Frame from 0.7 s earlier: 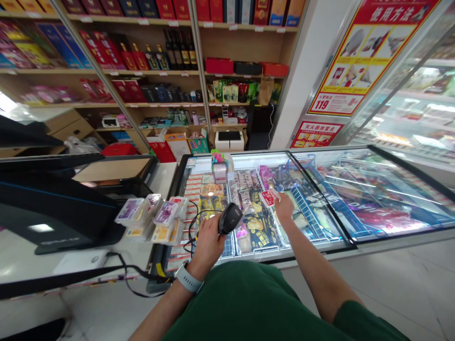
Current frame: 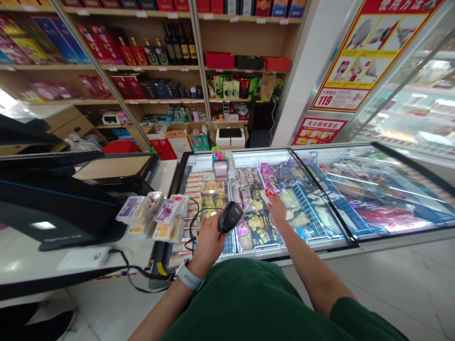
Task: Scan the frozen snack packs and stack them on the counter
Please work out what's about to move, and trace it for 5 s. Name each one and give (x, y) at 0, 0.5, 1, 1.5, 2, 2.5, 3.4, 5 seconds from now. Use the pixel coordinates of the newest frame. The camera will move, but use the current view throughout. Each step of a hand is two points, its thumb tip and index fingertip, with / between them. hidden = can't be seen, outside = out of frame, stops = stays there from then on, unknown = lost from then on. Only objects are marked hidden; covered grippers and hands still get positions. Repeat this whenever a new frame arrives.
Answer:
black handheld barcode scanner: (230, 217) (229, 216) (229, 217) (228, 216) (225, 217) (222, 218) (206, 217) (217, 219)
clear snack box with purple label: (167, 209) (167, 209) (167, 209) (167, 209) (167, 209) (167, 209) (165, 210) (214, 201)
left hand: (220, 231)/(224, 214) (219, 231)/(223, 214) (219, 232)/(223, 214) (218, 232)/(222, 213) (215, 233)/(219, 214) (212, 234)/(216, 216) (200, 235)/(201, 221) (211, 237)/(214, 220)
right hand: (271, 204)/(269, 199) (271, 204)/(270, 199) (265, 207)/(264, 203) (253, 210)/(251, 206) (237, 212)/(234, 208) (217, 211)/(212, 205) (180, 218)/(166, 208) (223, 210)/(222, 211)

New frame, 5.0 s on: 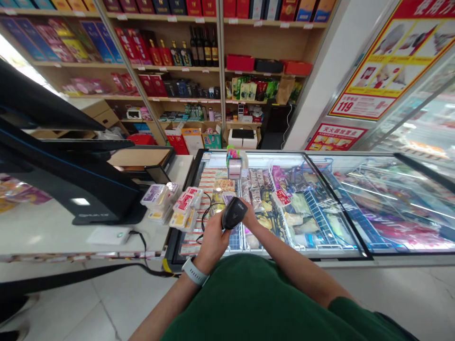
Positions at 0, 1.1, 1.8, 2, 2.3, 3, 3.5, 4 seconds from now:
clear snack box with purple label: (229, 196) (256, 194) (257, 194) (257, 193) (257, 193) (254, 193) stops
right hand: (236, 206)/(235, 207) (256, 204)/(257, 203) (262, 202)/(262, 198) stops

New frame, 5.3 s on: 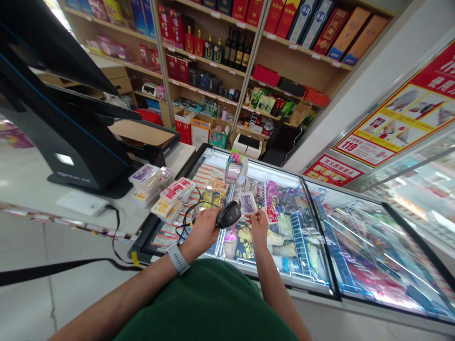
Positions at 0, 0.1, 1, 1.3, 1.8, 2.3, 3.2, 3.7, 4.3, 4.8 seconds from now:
black handheld barcode scanner: (228, 215) (228, 214) (228, 217) (228, 217) (228, 217) (228, 216) (226, 217) (224, 216) (216, 216) (211, 214)
clear snack box with purple label: (248, 203) (248, 203) (269, 210) (275, 212) (270, 212) stops
left hand: (215, 226)/(224, 211) (215, 226)/(223, 211) (215, 227)/(224, 212) (215, 228)/(225, 212) (215, 228)/(225, 211) (214, 227)/(224, 209) (211, 230)/(222, 211) (209, 229)/(220, 210) (203, 230)/(211, 209) (200, 227)/(206, 209)

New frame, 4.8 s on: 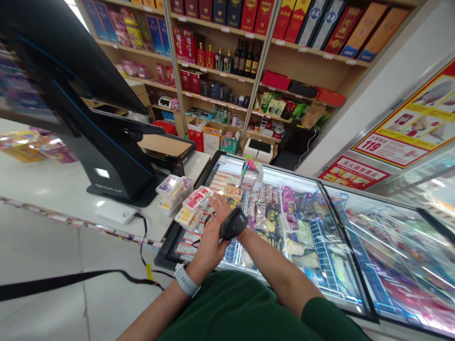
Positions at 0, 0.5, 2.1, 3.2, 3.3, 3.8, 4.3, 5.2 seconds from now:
black handheld barcode scanner: (234, 224) (229, 223) (239, 232) (220, 221) (219, 220) (219, 217) (223, 217) (232, 224)
clear snack box with red label: (194, 200) (193, 200) hidden (233, 188) (233, 186) (233, 184) (237, 188) (264, 218)
left hand: (224, 237)/(229, 218) (220, 237)/(225, 220) (229, 245)/(236, 226) (207, 230)/(216, 212) (206, 229)/(216, 211) (207, 225)/(215, 208) (209, 226)/(219, 208) (220, 233)/(228, 217)
right hand: (213, 212)/(208, 198) (203, 208)/(196, 197) (240, 225)/(238, 225) (238, 190)/(237, 187) (238, 189)/(237, 186) (237, 187)/(237, 185) (241, 192)/(240, 190) (270, 225)/(268, 218)

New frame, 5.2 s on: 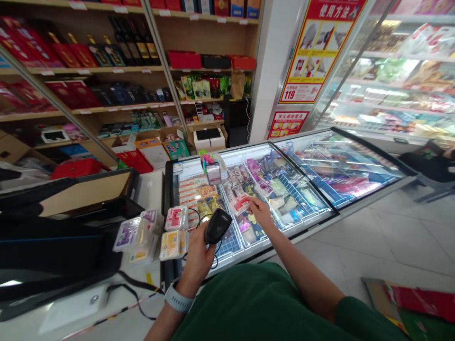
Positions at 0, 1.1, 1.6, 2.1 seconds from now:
black handheld barcode scanner: (218, 226) (222, 228) (224, 228) (227, 229)
left hand: (211, 241)/(211, 222) (217, 241)/(218, 222) stops

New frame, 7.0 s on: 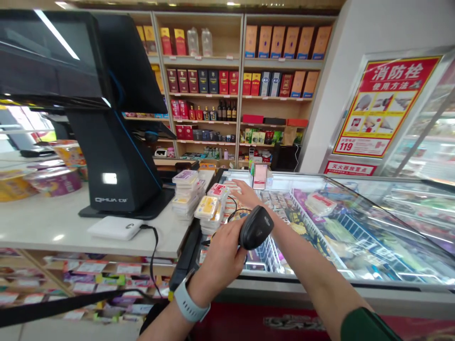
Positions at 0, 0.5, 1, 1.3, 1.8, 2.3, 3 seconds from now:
black handheld barcode scanner: (256, 227) (256, 220) (266, 211) (267, 195) (272, 197) (268, 190) (279, 190)
clear snack box with red label: (218, 191) (222, 192) (259, 186) (282, 186) (292, 193) stops
left hand: (242, 244)/(250, 219) (242, 234)/(250, 215) (254, 223)/(261, 205) (259, 207)/(264, 195) (262, 207)/(269, 193) (260, 200)/(265, 189) (271, 200)/(275, 190)
right hand: (232, 192)/(231, 183) (226, 201)/(220, 192) (259, 189)/(257, 190) (279, 193)/(277, 191) (291, 196)/(288, 193) (290, 199)/(291, 194) (288, 201)/(295, 190)

